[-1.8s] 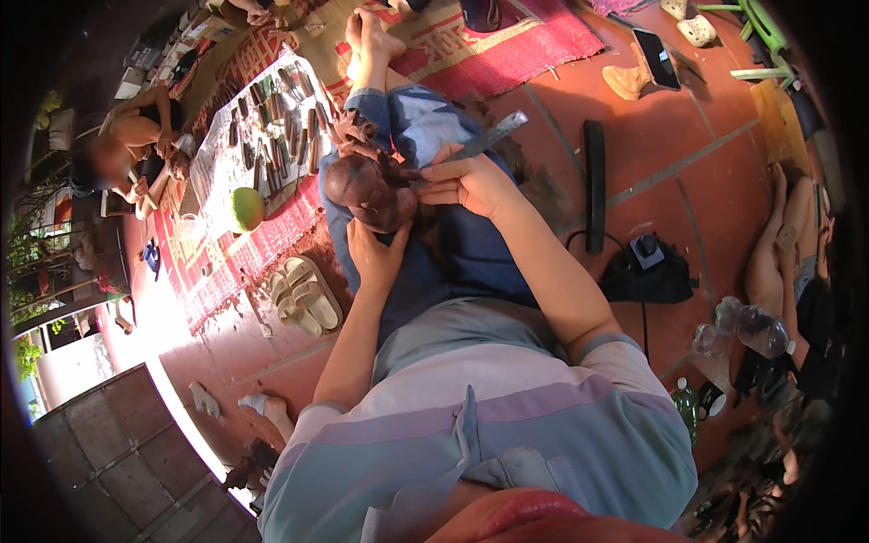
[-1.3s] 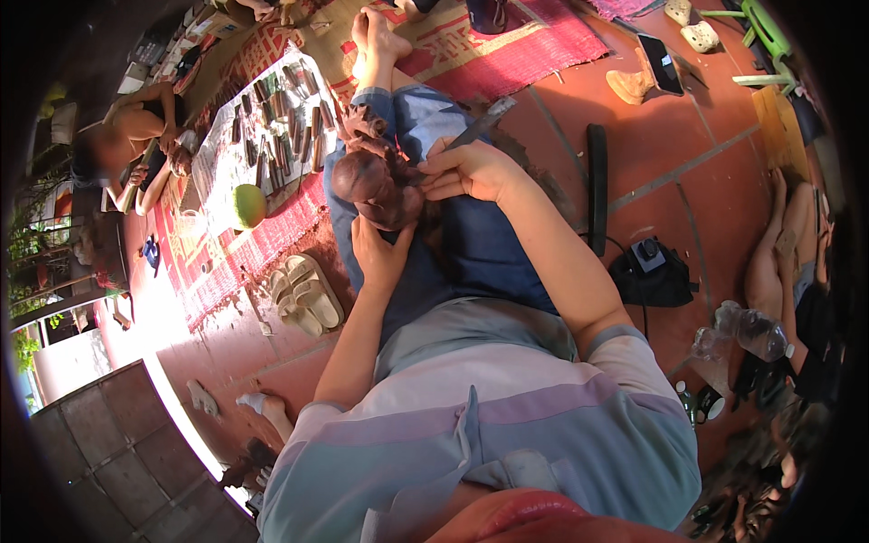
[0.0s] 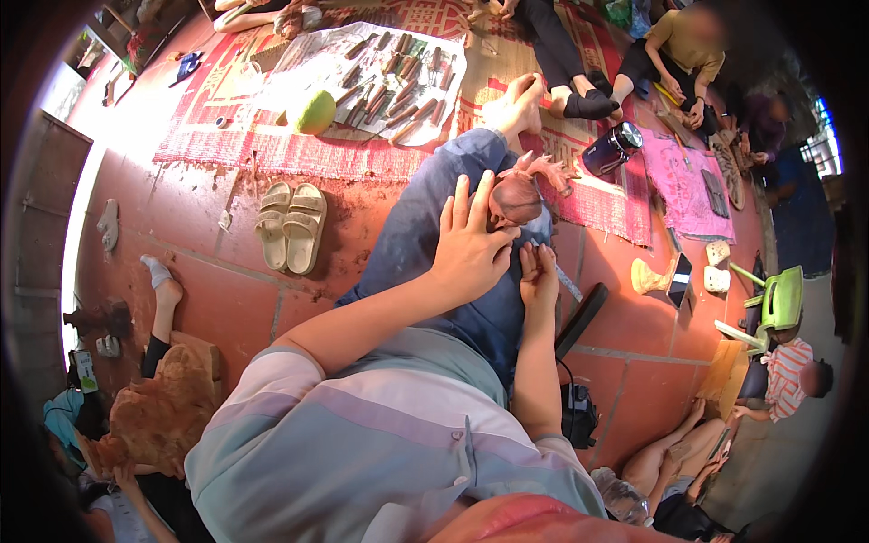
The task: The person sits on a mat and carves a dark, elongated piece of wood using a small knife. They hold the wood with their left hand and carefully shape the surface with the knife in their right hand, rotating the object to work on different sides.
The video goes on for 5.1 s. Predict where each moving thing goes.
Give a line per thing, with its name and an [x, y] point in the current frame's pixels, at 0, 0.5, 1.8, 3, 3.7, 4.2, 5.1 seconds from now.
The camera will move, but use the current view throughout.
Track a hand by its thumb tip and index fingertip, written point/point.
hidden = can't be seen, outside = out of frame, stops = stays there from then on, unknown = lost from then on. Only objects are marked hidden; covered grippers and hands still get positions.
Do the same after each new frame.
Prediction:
dark carved wooden figurine: [521, 195] [520, 198] [516, 221] [493, 205] [459, 205] [473, 209] [479, 214]
flat steel carving knife: [562, 277] [569, 286] hidden [557, 272] [544, 262] stops
left hand: [506, 249]/[515, 234] [518, 247]/[519, 235] [455, 228]/[460, 224] [429, 236]/[437, 242] [402, 225]/[416, 230] [411, 232]/[423, 235] [411, 224]/[416, 229]
right hand: [543, 249]/[544, 248] [549, 255]/[549, 252] [576, 249]/[562, 242] [538, 243]/[534, 238] [527, 236]/[522, 231] stops

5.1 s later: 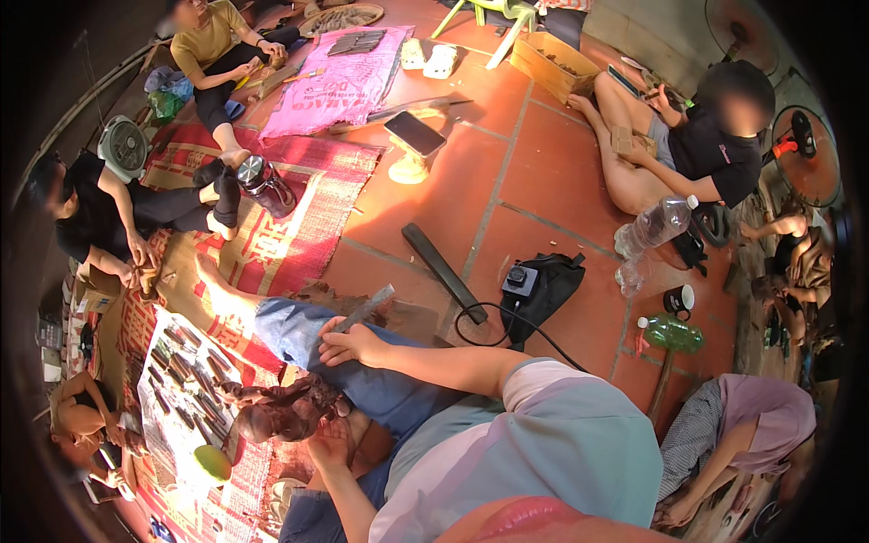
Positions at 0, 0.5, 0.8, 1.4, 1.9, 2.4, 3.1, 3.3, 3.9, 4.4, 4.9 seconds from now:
dark carved wooden figurine: [288, 410] [287, 411] [290, 411] [290, 411] [290, 411] [290, 411] [290, 407] [284, 403] [274, 406] [269, 404] [266, 408]
flat steel carving knife: [356, 315] [356, 316] [352, 316] [337, 318] [342, 322] [341, 331] [341, 328] [339, 333] [340, 336] [347, 345] [323, 340]
left hand: [311, 423]/[316, 419] [311, 421]/[318, 415] [319, 434]/[315, 441] [325, 437]/[321, 446] [338, 439]/[336, 447] [264, 464]/[238, 444] [263, 403]/[242, 403] [262, 397]/[242, 396] [255, 418]/[235, 413] [234, 414]/[209, 408] [290, 441]/[290, 439]
right hand: [325, 335]/[323, 335] [324, 337]/[322, 337] [321, 338]/[319, 338] [310, 342]/[308, 342] [315, 347]/[313, 347] [316, 351]/[313, 351] [316, 351]/[314, 349] [317, 352]/[315, 350] [318, 354]/[315, 354] [317, 355]/[307, 352] [308, 379]/[309, 387]

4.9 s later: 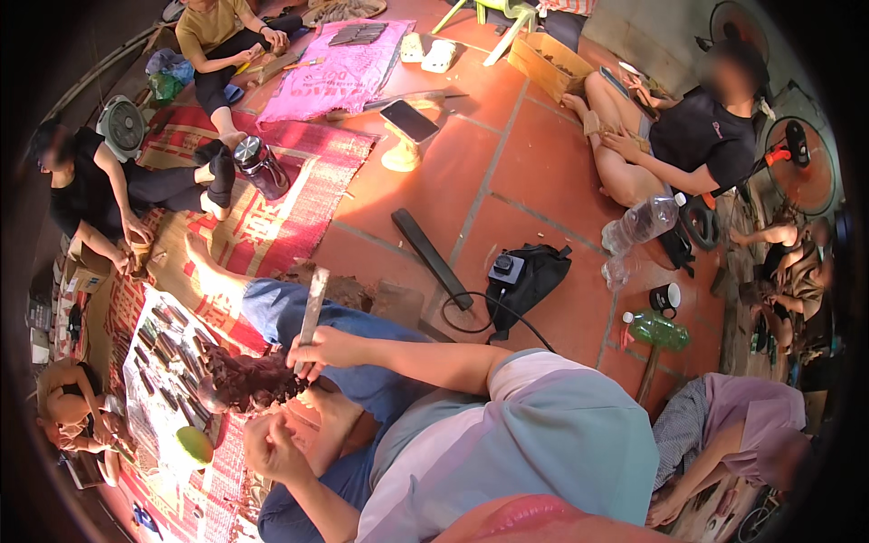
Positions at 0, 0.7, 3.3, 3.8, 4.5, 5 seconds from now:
flat steel carving knife: [311, 315] [218, 442] [204, 474] [328, 402] [308, 342] [171, 285]
left hand: [272, 413]/[272, 411] [216, 444]/[208, 424] [204, 481]/[196, 459] [337, 418]/[331, 408] [256, 402]/[202, 407] [265, 376]/[226, 367]
right hand: [294, 353]/[294, 363] [301, 336]/[291, 311] unknown

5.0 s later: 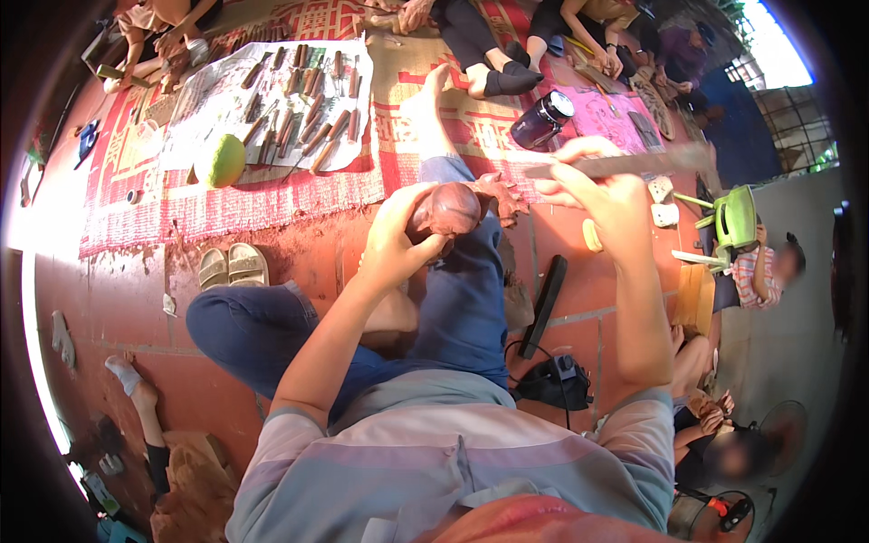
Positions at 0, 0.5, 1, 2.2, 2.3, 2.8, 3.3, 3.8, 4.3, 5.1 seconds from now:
dark carved wooden figurine: [451, 212] [458, 215] [461, 213] [459, 211] [460, 212] [458, 212] [470, 211] stops
flat steel carving knife: [622, 164] [555, 99] [554, 133] [509, 104] [534, 101] [555, 99] [598, 117] [572, 118] [565, 120] [564, 123]
left hand: [444, 235]/[434, 187] [447, 237]/[438, 190] [444, 234]/[436, 188] [455, 224]/[451, 181] [454, 223]/[450, 183] [450, 222]/[445, 181] [473, 227]/[460, 184] stops
right hand: [555, 166]/[562, 156] [514, 163]/[517, 157] [515, 169]/[510, 163] [490, 166]/[490, 156] [511, 150]/[513, 143] [508, 160]/[510, 151] [525, 154]/[532, 149] [523, 159]/[527, 152] [518, 162]/[520, 155] [514, 165]/[513, 158]

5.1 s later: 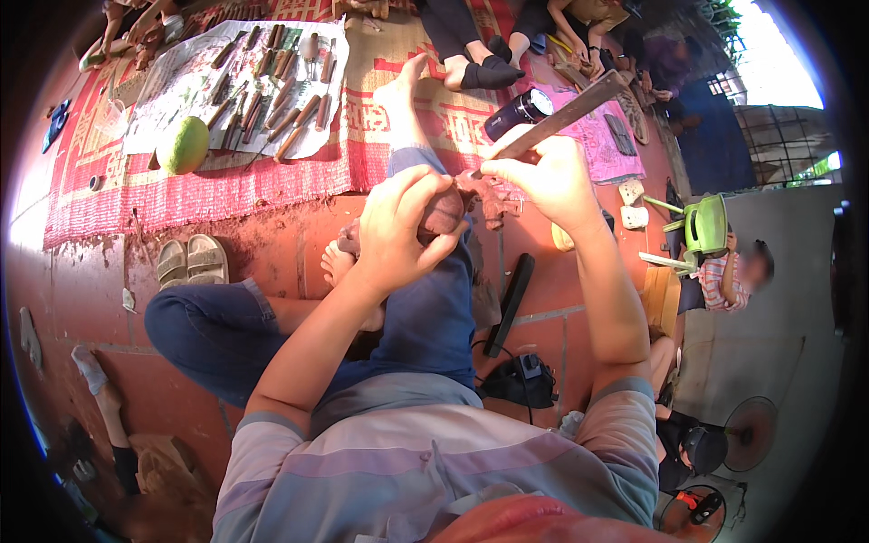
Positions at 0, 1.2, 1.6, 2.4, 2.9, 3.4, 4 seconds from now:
dark carved wooden figurine: [445, 212] [446, 209] [442, 210] [426, 211] [440, 205] stops
flat steel carving knife: [553, 124] [555, 125] [573, 133] [529, 85] [534, 109] [544, 120] [543, 121]
left hand: [450, 224]/[439, 177] [447, 220]/[439, 178] [445, 221]/[435, 178] [425, 209]/[413, 168] [442, 218]/[429, 174] [454, 222]/[440, 176] [447, 222]/[440, 181]
right hand: [495, 164]/[494, 156] [498, 171]/[498, 167] [511, 151]/[512, 147] [489, 139]/[499, 130] [497, 156]/[501, 144] [503, 159]/[499, 150] [505, 162]/[500, 153]

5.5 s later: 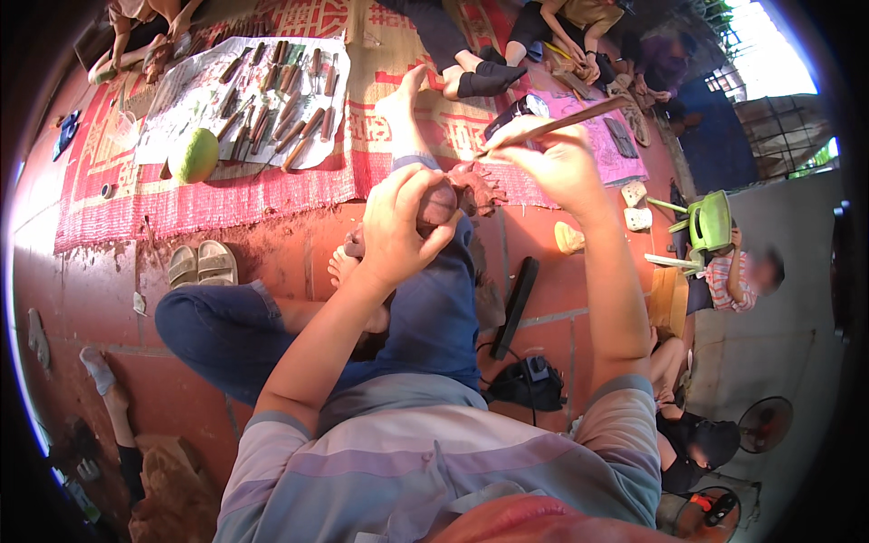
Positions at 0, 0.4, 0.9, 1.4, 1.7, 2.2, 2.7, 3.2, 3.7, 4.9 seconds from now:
dark carved wooden figurine: [441, 202] [437, 204] [435, 204] [443, 207] [441, 205] [438, 206] [437, 205] [434, 198] [436, 204] [366, 199]
flat steel carving knife: [550, 126] [637, 121] [554, 138] [578, 130] [540, 120] [537, 122] [577, 134] [563, 175] [543, 137] [470, 243]
left hand: [447, 215]/[434, 175] [449, 217]/[435, 174] [442, 214]/[430, 174] [446, 220]/[434, 180] [444, 217]/[431, 176] [447, 220]/[432, 177] [442, 218]/[430, 178] [444, 211]/[431, 171] [441, 213]/[429, 173] [351, 302]/[324, 298]
right hand: [502, 151]/[498, 142] [573, 108]/[575, 98] [504, 161]/[504, 151] [538, 126]/[538, 121] [498, 154]/[494, 145] [493, 158]/[489, 150] [524, 142]/[525, 132] [520, 150]/[522, 145] [493, 157]/[495, 150] [459, 232]/[443, 226]

